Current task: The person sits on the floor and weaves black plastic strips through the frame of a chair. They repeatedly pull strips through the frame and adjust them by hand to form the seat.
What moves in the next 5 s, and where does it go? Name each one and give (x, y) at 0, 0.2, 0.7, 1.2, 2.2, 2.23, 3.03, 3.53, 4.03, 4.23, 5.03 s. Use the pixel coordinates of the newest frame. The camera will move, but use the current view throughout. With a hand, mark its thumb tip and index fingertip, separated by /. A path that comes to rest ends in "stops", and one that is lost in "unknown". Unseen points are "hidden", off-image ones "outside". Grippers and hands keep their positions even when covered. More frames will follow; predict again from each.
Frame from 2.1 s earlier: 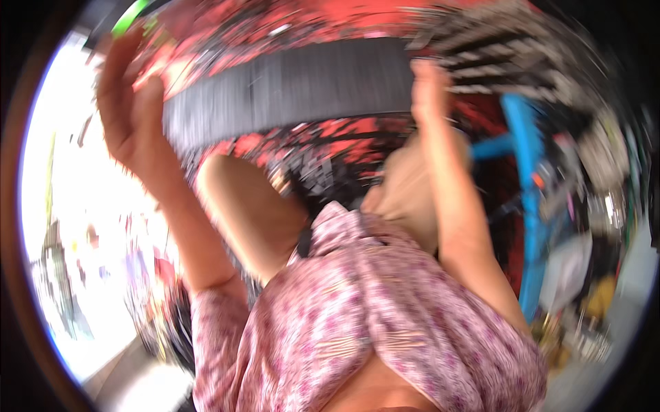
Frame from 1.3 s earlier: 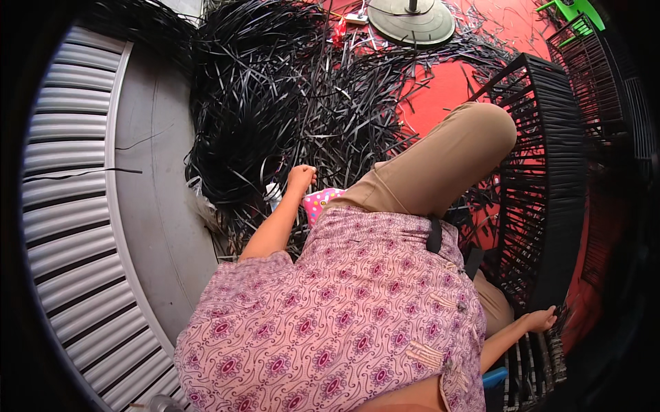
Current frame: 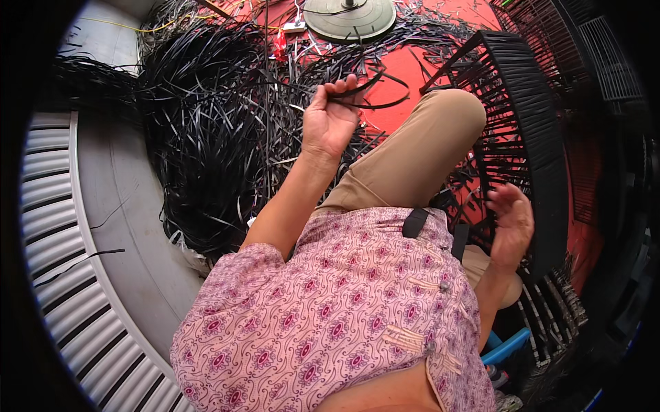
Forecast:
long black plastic strips: (356, 93) (454, 153) (442, 180) (418, 197) (543, 312) (543, 312) (526, 286) (518, 273) (505, 280) (501, 283) (495, 280)
left hand: (317, 85)/(328, 88) (430, 118)/(449, 136) (352, 85)/(355, 96) (336, 70)/(351, 80) (458, 346)/(446, 337) (457, 345)/(448, 336) (546, 257)/(539, 261) (536, 230)/(532, 235) (532, 193)/(525, 194) (526, 227)/(511, 220) (504, 253)/(507, 251)
right hand: (520, 202)/(508, 184) (500, 186)/(477, 144) (578, 311)/(572, 309) (556, 318)/(569, 327) (610, 269)/(611, 251) (609, 270)/(610, 252) (517, 314)/(519, 304) (506, 303)/(502, 296) (498, 298)/(496, 294) (496, 294)/(500, 291) (484, 289)/(481, 283)

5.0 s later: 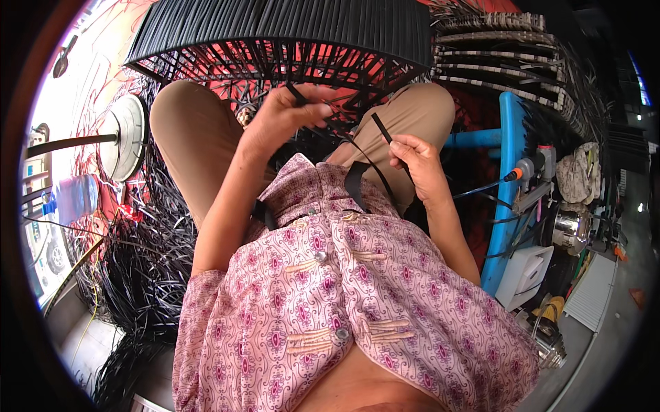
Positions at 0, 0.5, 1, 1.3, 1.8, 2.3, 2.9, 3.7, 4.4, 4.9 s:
black woven chair frame: (278, 31) (278, 31) (278, 31) (278, 31) (278, 31) (278, 31) (263, 29) (267, 53) stops
long black plastic strips: (379, 128) (356, 130) (344, 127) (343, 130) (344, 129) (443, 74) (426, 99) (419, 117) (392, 116) (388, 117)
left hand: (330, 112)/(338, 101) (354, 132)/(348, 126) (338, 115)/(328, 111) (333, 119)/(331, 99) (336, 121)/(339, 117) (269, 73)/(258, 69) (222, 39)/(218, 37) (331, 122)/(335, 113) (374, 110)/(368, 103) (374, 112)/(370, 107)
right hand: (392, 143)/(384, 142) (362, 141)/(351, 143) (356, 135)/(349, 132) (352, 136)/(345, 133) (349, 136)/(342, 138) (460, 67)/(456, 66) (430, 35)/(423, 33) (424, 79)/(419, 78) (399, 124)/(396, 124) (395, 124)/(396, 122)

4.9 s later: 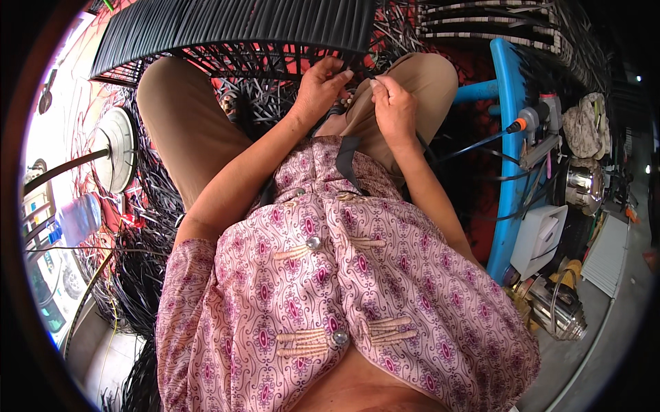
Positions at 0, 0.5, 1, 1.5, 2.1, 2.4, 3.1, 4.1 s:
left hand: (350, 73)/(346, 69) (345, 70)/(345, 65) (345, 72)/(344, 66) (339, 64)/(339, 66) (339, 65)/(343, 65) (345, 72)/(344, 64) (340, 66)/(341, 64) (338, 62)/(331, 63)
right hand: (375, 82)/(376, 79) (375, 70)/(368, 63) (366, 70)/(366, 66) (370, 74)/(370, 69) (387, 75)/(370, 66) (391, 68)/(373, 60) (374, 68)/(373, 57) (369, 83)/(370, 78)

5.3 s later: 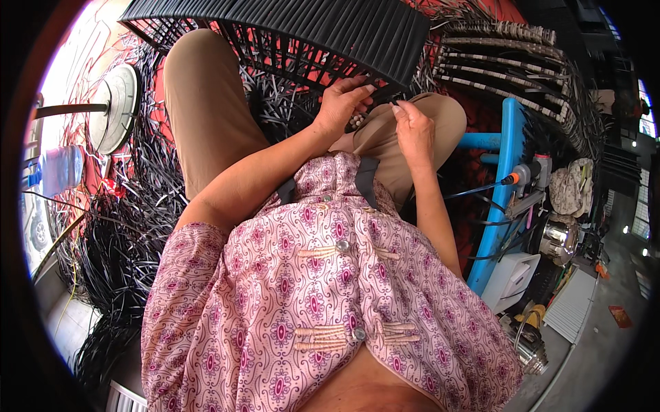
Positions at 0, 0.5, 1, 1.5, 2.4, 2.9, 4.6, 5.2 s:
long black plastic strips: (391, 101) (385, 98) (388, 109) (385, 101) (392, 107) (389, 102) (388, 103) (377, 100)
left hand: (370, 86)/(368, 84) (356, 83)/(358, 87) (351, 74)/(348, 80) (350, 75)/(341, 85) (323, 62)/(321, 63) (322, 61)/(324, 68) (298, 54)/(304, 55) (275, 47)/(281, 56)
right hand: (394, 105)/(396, 103) (392, 103)/(391, 103) (391, 119)/(393, 119) (390, 107)/(392, 105) (395, 117)/(392, 117) (391, 109)/(391, 107) (389, 110)/(387, 111) (383, 102)/(381, 109)

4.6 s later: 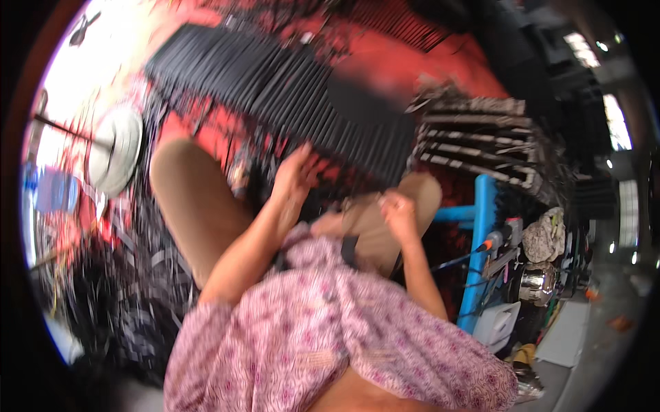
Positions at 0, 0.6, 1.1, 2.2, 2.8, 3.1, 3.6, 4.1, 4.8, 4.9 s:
left hand: (306, 147)/(310, 148) (287, 139)/(290, 146) (289, 141)/(290, 147) (288, 130)/(285, 133) (284, 138)/(280, 138) (272, 129)/(275, 139) (269, 130)/(272, 131) (261, 129)/(262, 126) (264, 120)/(263, 127) (263, 123)/(263, 127)

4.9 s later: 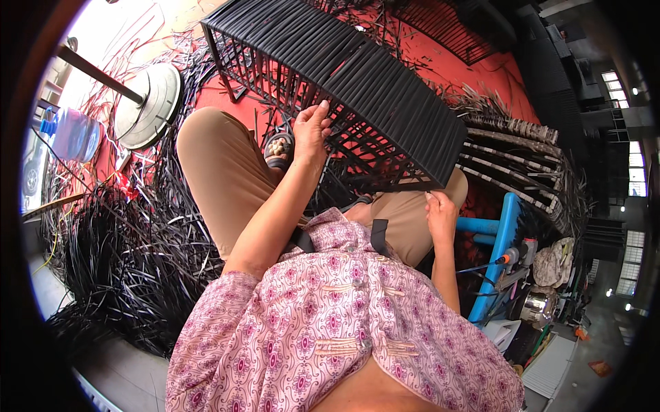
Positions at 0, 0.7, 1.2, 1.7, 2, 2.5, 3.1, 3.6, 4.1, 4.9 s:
left hand: (322, 101)/(319, 106) (315, 91)/(315, 99) (298, 90)/(302, 94) (303, 88)/(308, 90) (304, 86)/(306, 92) (290, 93)/(292, 98) (293, 85)/(293, 87) (284, 77)/(284, 79) (276, 76)/(272, 76) (268, 74)/(272, 77)

